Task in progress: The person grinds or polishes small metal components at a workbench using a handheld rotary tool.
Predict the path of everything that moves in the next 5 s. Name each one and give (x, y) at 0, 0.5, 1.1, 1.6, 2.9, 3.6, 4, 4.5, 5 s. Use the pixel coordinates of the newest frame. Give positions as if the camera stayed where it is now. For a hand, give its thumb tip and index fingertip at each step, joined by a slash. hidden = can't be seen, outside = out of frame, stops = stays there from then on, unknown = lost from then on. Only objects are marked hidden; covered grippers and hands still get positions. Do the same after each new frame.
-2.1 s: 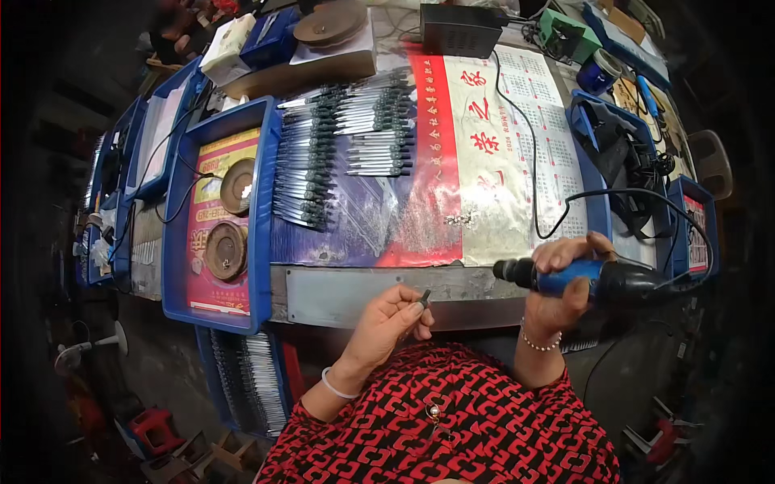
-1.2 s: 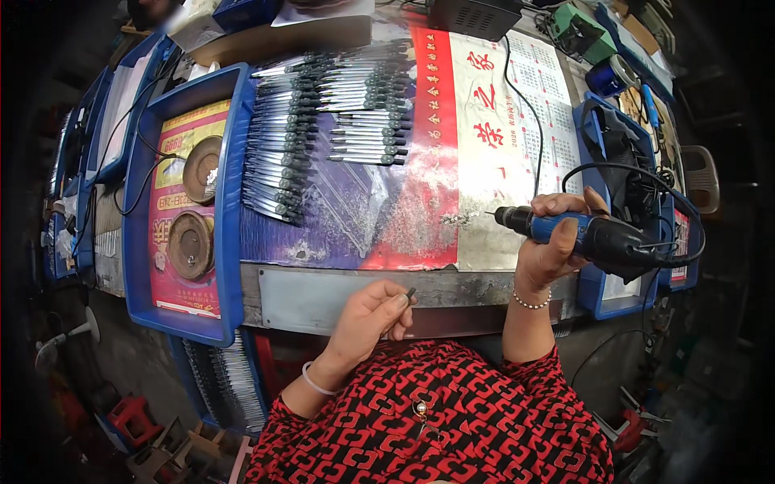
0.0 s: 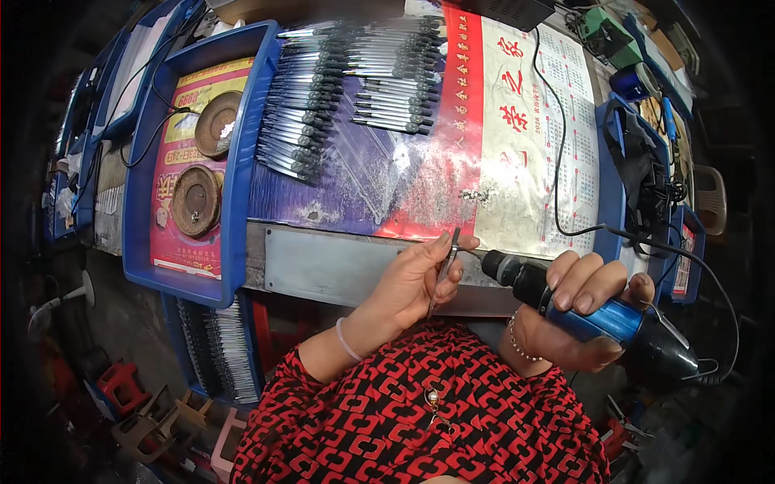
blue and black corded rotary tool: (602, 318) (593, 347) (593, 364) (597, 360) (591, 363) (587, 367) (587, 364) (581, 374) (574, 374)
slim metal compass with dark head: (444, 269) (436, 272) (431, 272) (430, 270) (419, 267) (418, 269) (419, 269) (419, 274) (424, 276)
left hand: (442, 236)/(470, 241) (431, 241)/(452, 255) (417, 246)/(446, 259) (417, 243)/(440, 256) (399, 243)/(428, 255) (397, 243)/(431, 256) (398, 248)/(427, 257) (397, 249)/(427, 266) (411, 252)/(426, 262)
right hand: (615, 364)/(661, 272) (594, 397)/(653, 301) (591, 418)/(653, 324) (584, 419)/(645, 320) (573, 423)/(646, 330) (566, 431)/(639, 335) (566, 426)/(638, 329) (557, 436)/(635, 340) (545, 439)/(625, 338)

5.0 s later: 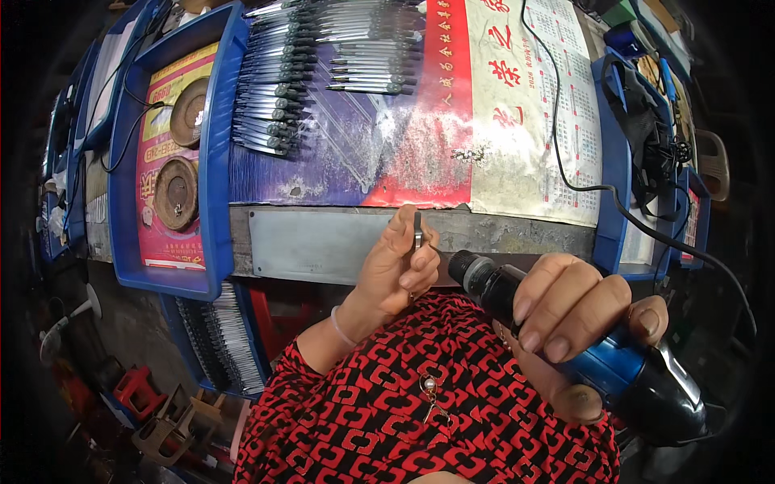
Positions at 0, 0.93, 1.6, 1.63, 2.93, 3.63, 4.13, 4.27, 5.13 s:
blue and black corded rotary tool: (596, 358) (588, 352) (588, 364) (587, 366) (574, 353) (572, 356) (560, 369) (555, 369) (474, 271)
slim metal compass with dark head: (418, 246) (429, 248) (419, 270) (418, 272) (402, 285) (409, 298) (411, 297) (411, 296) (419, 296)
left hand: (401, 221)/(419, 230) (416, 222)/(438, 241) (402, 238)/(429, 257) (402, 239)/(428, 260) (404, 289)/(407, 279) (408, 305)/(411, 294) (412, 299)/(415, 293) (414, 294)/(418, 290) (421, 291)/(424, 289)
right hand: (561, 434)/(657, 314) (555, 428)/(644, 316) (562, 405)/(620, 321) (563, 405)/(618, 322) (546, 371)/(583, 300) (541, 379)/(575, 305) (528, 396)/(563, 315) (523, 400)/(556, 318) (442, 295)/(452, 260)

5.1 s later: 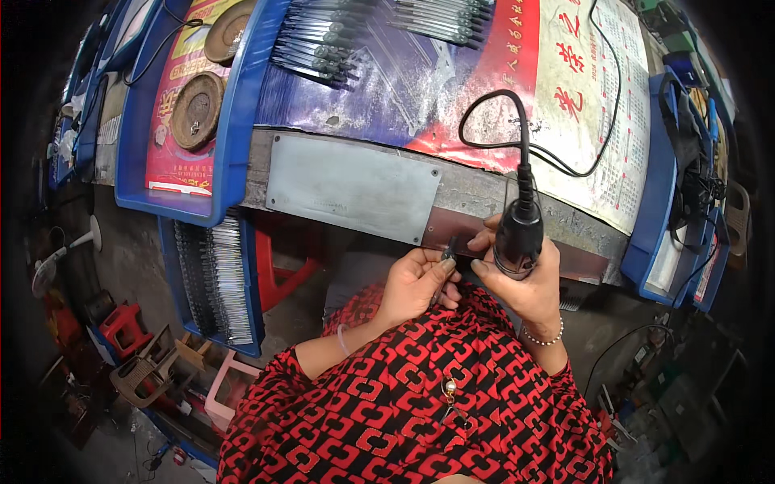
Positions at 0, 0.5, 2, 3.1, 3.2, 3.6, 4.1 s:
blue and black corded rotary tool: (516, 246) (521, 244) (509, 233) (563, 344) (540, 344) (513, 349) (505, 349)
slim metal compass with dark head: (443, 265) (444, 266) (451, 259) (455, 256) stops
left hand: (447, 260)/(449, 259) (446, 262)/(448, 260) (453, 262)/(464, 269) (458, 260)/(467, 270) (458, 260)/(467, 273) (463, 262)/(464, 280) (463, 264)/(465, 282)
right hand: (477, 265)/(493, 229) (480, 266)/(494, 225) (473, 257)/(482, 219) (536, 402)/(597, 324) (512, 399)/(572, 321) (486, 401)/(535, 331) (477, 399)/(521, 338)

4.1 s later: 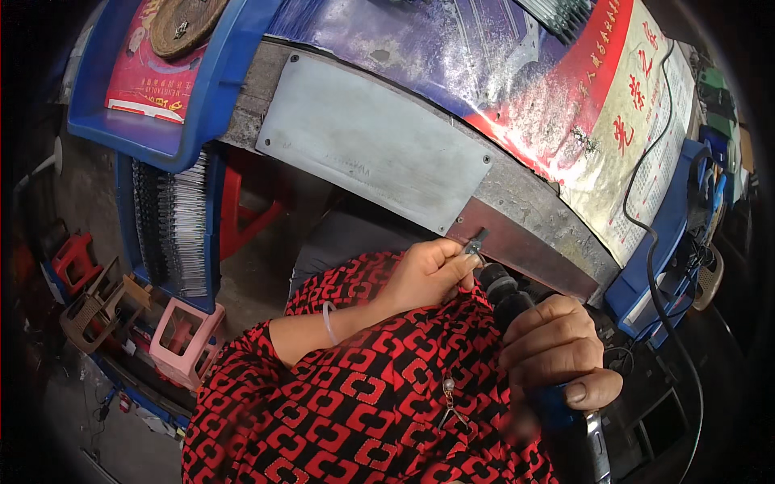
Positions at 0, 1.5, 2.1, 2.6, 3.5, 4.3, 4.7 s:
blue and black corded rotary tool: (555, 397) (556, 396) (561, 388) (592, 368) (554, 223) stops
slim metal compass with dark head: (470, 250) (469, 251) (471, 255) (468, 247) (483, 251) (460, 264) (462, 252)
left hand: (474, 259)/(471, 279) (475, 261)/(473, 276) (475, 263)/(469, 285) (471, 258)/(473, 273) (480, 260)/(494, 247) (456, 270)/(467, 259) (460, 249)/(472, 243)
right hand: (508, 433)/(580, 395) (513, 434)/(585, 384) (509, 419)/(572, 373) (547, 415)/(624, 336) (458, 289)/(464, 284) (437, 294)/(443, 301) (528, 251)/(552, 227)

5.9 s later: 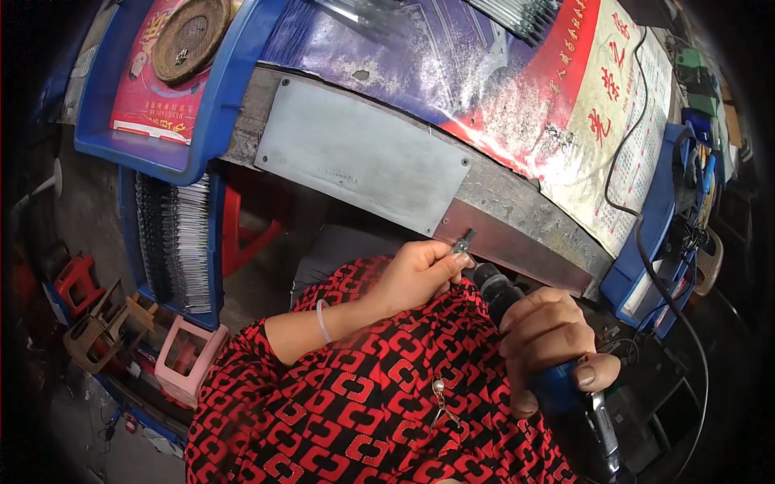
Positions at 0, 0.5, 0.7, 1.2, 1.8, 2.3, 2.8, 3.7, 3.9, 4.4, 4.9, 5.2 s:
blue and black corded rotary tool: (557, 381) (549, 371) (548, 367) (540, 361) (550, 370) (544, 367) (556, 366) (567, 257) (573, 258) (568, 258) (558, 238) (544, 246)
slim metal compass with dark head: (459, 249) (459, 252) (459, 251) (460, 253) (459, 252) (459, 254) (458, 250) (496, 273) (501, 274) (503, 271) (493, 260) (487, 253)
left hand: (461, 256)/(467, 268) (463, 260)/(460, 278) (465, 259)/(460, 280) (464, 260)/(457, 283) (462, 263)/(468, 271) (461, 264)/(468, 272) (464, 259)/(467, 273) (494, 279)/(485, 271) (500, 274)/(495, 279) (500, 270)/(496, 277) (471, 260)/(493, 237) (469, 265)/(474, 245)
right hand: (506, 410)/(587, 377) (503, 405)/(580, 369) (507, 408)/(581, 366) (491, 398)/(556, 350) (508, 411)/(580, 359) (498, 404)/(565, 356) (510, 400)/(573, 344) (545, 279)/(528, 239) (553, 277)/(535, 240) (556, 271)/(534, 236) (551, 244)/(528, 215) (541, 248)/(517, 209)

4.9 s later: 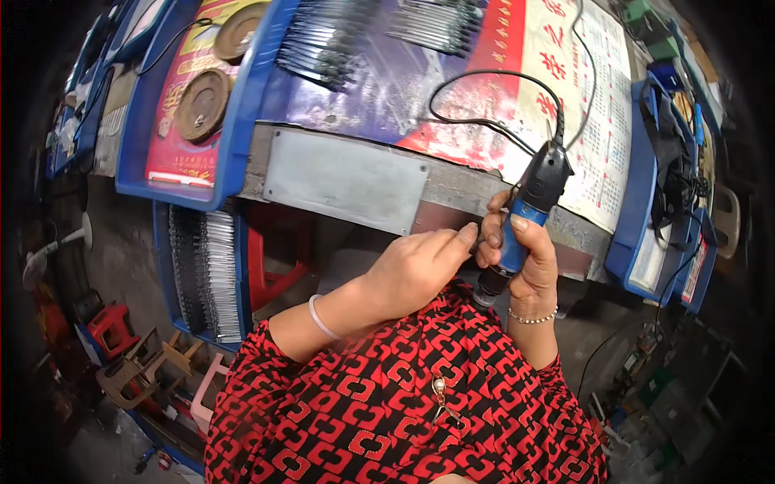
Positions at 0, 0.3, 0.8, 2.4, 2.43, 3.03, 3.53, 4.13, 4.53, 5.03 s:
blue and black corded rotary tool: (526, 218) (512, 227) (518, 206) (659, 319) (660, 320) (664, 294) (660, 281) (657, 275) (655, 270) (653, 264)
slim metal compass with dark head: (472, 252) (463, 246) (229, 314) hidden hidden hidden hidden hidden hidden hidden
left hand: (454, 258)/(467, 231) (451, 261)/(451, 241) (217, 301)/(221, 298) (456, 169)/(463, 151) (473, 165)/(481, 146) (459, 158)/(491, 138) (452, 148)/(476, 130) (460, 163)/(480, 141) (455, 170)/(476, 149) (449, 40)/(459, 22)
right hand: (518, 223)/(497, 205) (506, 228)/(484, 202) (522, 203)/(495, 160) (664, 330)/(677, 287) (664, 329)/(676, 287) (662, 295)/(665, 258) (657, 284)/(659, 244) (650, 277)/(648, 234) unknown

